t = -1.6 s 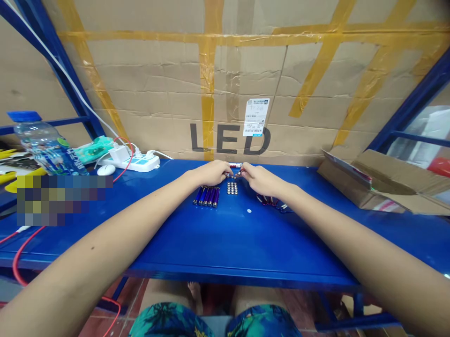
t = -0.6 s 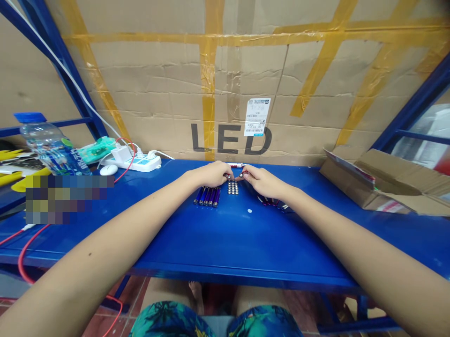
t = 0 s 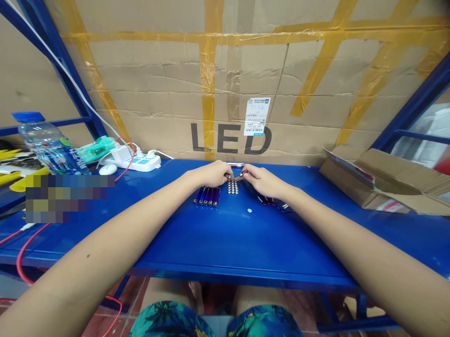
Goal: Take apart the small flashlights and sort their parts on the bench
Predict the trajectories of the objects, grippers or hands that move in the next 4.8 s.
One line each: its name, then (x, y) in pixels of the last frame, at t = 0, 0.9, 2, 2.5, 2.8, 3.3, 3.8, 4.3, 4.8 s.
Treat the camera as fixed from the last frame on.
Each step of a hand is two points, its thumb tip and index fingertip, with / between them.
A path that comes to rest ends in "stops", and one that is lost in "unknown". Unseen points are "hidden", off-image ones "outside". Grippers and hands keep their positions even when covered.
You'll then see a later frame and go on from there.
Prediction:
red flashlight barrel: (228, 176) (190, 181) (187, 191) (191, 196) stops
left hand: (224, 180)/(232, 183) (198, 180)/(200, 177) (192, 189)/(193, 182) (196, 191)/(197, 183) (196, 190)/(198, 183) (197, 190)/(198, 183) (196, 189)/(198, 184) (240, 179)/(237, 173) (240, 170)/(236, 170)
right hand: (245, 173)/(242, 178) (250, 171)/(249, 178) (248, 176)/(248, 184) (247, 178)/(248, 185) (248, 179)/(248, 186) (248, 179)/(248, 187) (247, 180)/(248, 187) (239, 176)/(241, 185) (242, 167)/(248, 166)

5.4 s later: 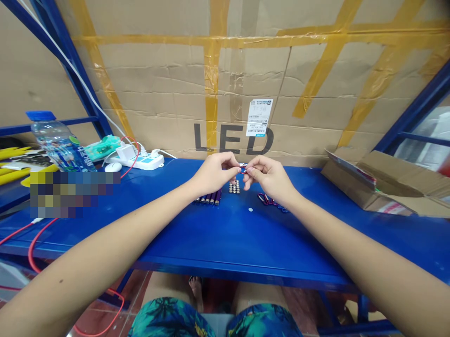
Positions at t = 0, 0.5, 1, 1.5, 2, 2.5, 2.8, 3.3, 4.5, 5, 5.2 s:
red carabiner clip: (245, 170) (242, 177) (249, 177) (250, 178) (250, 179) (250, 180) (250, 180) (250, 179) (316, 210) (300, 219) (296, 216)
small flashlight end cap: (240, 169) (230, 163) (212, 170) (198, 176) (200, 181) (202, 183) (202, 182) (200, 184) hidden hidden hidden
left hand: (241, 170)/(238, 171) (230, 163)/(227, 164) (199, 173)/(200, 175) (196, 176)/(199, 177) (196, 180)/(199, 182) (197, 182)/(200, 185) (197, 182)/(201, 185) (201, 175)/(203, 177) (206, 168)/(206, 170) stops
right hand: (243, 168)/(250, 170) (241, 176)/(246, 176) (249, 175)/(253, 177) (251, 176)/(253, 178) (252, 177)/(253, 178) (251, 178)/(253, 179) (249, 178)/(252, 179) (252, 177)/(251, 178) (314, 207)/(317, 207) (305, 220)/(308, 218) (300, 217)/(307, 216)

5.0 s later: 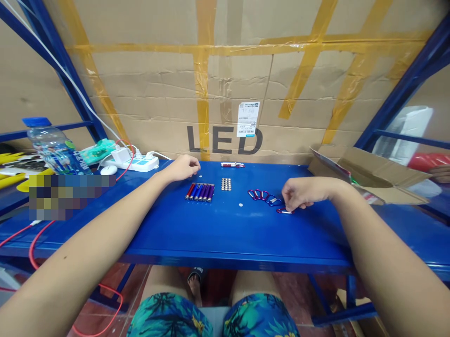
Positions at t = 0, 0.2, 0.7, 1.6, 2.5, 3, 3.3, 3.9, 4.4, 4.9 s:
red flashlight barrel: (229, 165) (229, 165) (229, 165) (230, 164) (227, 164) (233, 154) (240, 168) (244, 180) (244, 179) (239, 180)
red carabiner clip: (240, 166) (240, 166) (240, 166) (240, 166) (235, 166) (242, 157) (249, 171) (252, 178) (256, 176) (256, 174)
small flashlight end cap: hidden hidden hidden hidden hidden (241, 154) (244, 168) (248, 179) (248, 177) (249, 176)
left hand: (200, 169)/(199, 172) (199, 169)/(199, 172) (199, 170)/(199, 172) (228, 164)/(229, 165) (221, 171)/(224, 171) (227, 154)/(234, 153) (241, 169)/(242, 170) (243, 183)/(241, 184) (249, 179)/(239, 187) (247, 175)/(248, 186)
right hand: (289, 212)/(293, 210) (285, 210)/(291, 208) (283, 207)/(291, 205) (270, 167)/(275, 173) (268, 168)/(273, 174) (255, 163)/(252, 159) (243, 174)/(242, 178) (246, 181)/(250, 187) (249, 179)/(253, 186) (250, 176)/(253, 183)

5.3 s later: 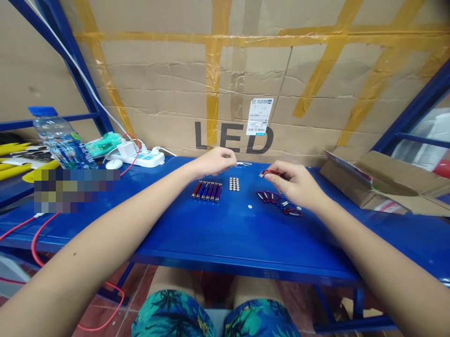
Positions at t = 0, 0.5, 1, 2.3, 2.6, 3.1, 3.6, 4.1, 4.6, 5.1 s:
red flashlight barrel: (236, 164) (235, 169) (235, 172) (226, 171) (227, 171) (228, 173) (229, 172) (229, 172) (229, 165) (189, 176)
red carabiner clip: (270, 172) (269, 174) (270, 174) (249, 166) (243, 168) (247, 169) (248, 169) (248, 168) (251, 163) (258, 167)
small flashlight end cap: (262, 175) (260, 177) (262, 177) (245, 165) (240, 169) (244, 170) (244, 170) (245, 169) (247, 164) (253, 170)
left hand: (235, 164)/(234, 167) (216, 171)/(217, 175) (231, 170)/(233, 175) (224, 171)/(233, 174) (224, 172)/(232, 174) (227, 174)/(235, 177) (227, 175)/(235, 178) (228, 175)/(235, 178) (226, 169)/(233, 171) (196, 174)/(197, 172)
right hand: (264, 175)/(264, 179) (262, 177)/(261, 181) (265, 176)/(263, 181) (247, 167)/(250, 171) (241, 172)/(243, 175) (245, 171)/(247, 176) (246, 170)/(247, 175) (246, 170)/(247, 175) (248, 165)/(251, 169) (253, 171)/(254, 176)

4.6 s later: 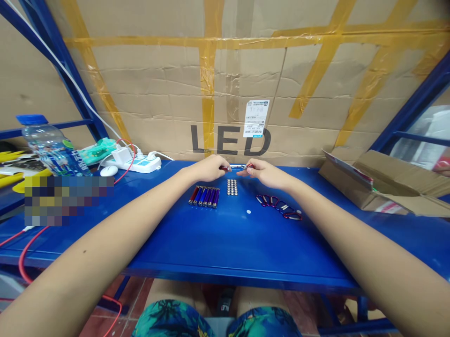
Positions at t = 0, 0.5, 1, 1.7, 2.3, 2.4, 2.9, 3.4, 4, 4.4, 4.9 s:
red flashlight barrel: (226, 169) (186, 182) (179, 187) (187, 195) (189, 195) (189, 196) hidden hidden hidden hidden (189, 195)
red carabiner clip: (249, 167) (256, 171) (254, 176) (254, 177) (254, 179) (254, 179) (246, 181) (241, 182) (241, 180) (241, 174) (252, 172)
small flashlight end cap: (245, 168) (250, 174) (248, 179) (249, 180) (248, 182) (248, 182) (242, 182) (237, 181) (237, 180) (236, 175) (193, 166)
left hand: (224, 173)/(230, 174) (193, 179)/(194, 177) (188, 186)/(187, 179) (190, 190)/(193, 186) (192, 191)/(196, 185) (192, 190)/(196, 185) (239, 182)/(237, 176) (236, 183)/(237, 182) (238, 182)/(236, 183) (236, 181)/(235, 179) (194, 167)/(194, 167)
right hand: (246, 169)/(248, 173) (251, 176)/(252, 180) (252, 182)/(252, 187) (254, 186)/(253, 188) (255, 187)/(253, 190) (256, 187)/(253, 190) (242, 185)/(244, 192) (241, 188)/(237, 189) (239, 182)/(235, 188) (241, 178)/(234, 171) (252, 174)/(245, 171)

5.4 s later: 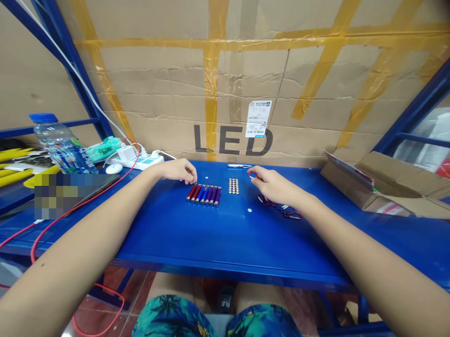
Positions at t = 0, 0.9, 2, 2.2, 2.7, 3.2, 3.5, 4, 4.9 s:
red carabiner clip: (253, 175) (254, 175) (267, 182) (269, 184) (281, 211) (284, 225) (294, 226) (294, 222) (297, 224)
left hand: (190, 180)/(194, 183) (191, 180)/(194, 185) (207, 163)/(209, 165) (210, 165)/(212, 168) (207, 162)/(210, 165) stops
right hand: (250, 178)/(246, 175) (252, 177)/(247, 175) (266, 180)/(255, 178) (266, 182)/(259, 181) (280, 209)/(283, 206) (286, 220)/(284, 227) (297, 221)/(295, 226) (296, 218)/(294, 223) (304, 190)/(303, 195)

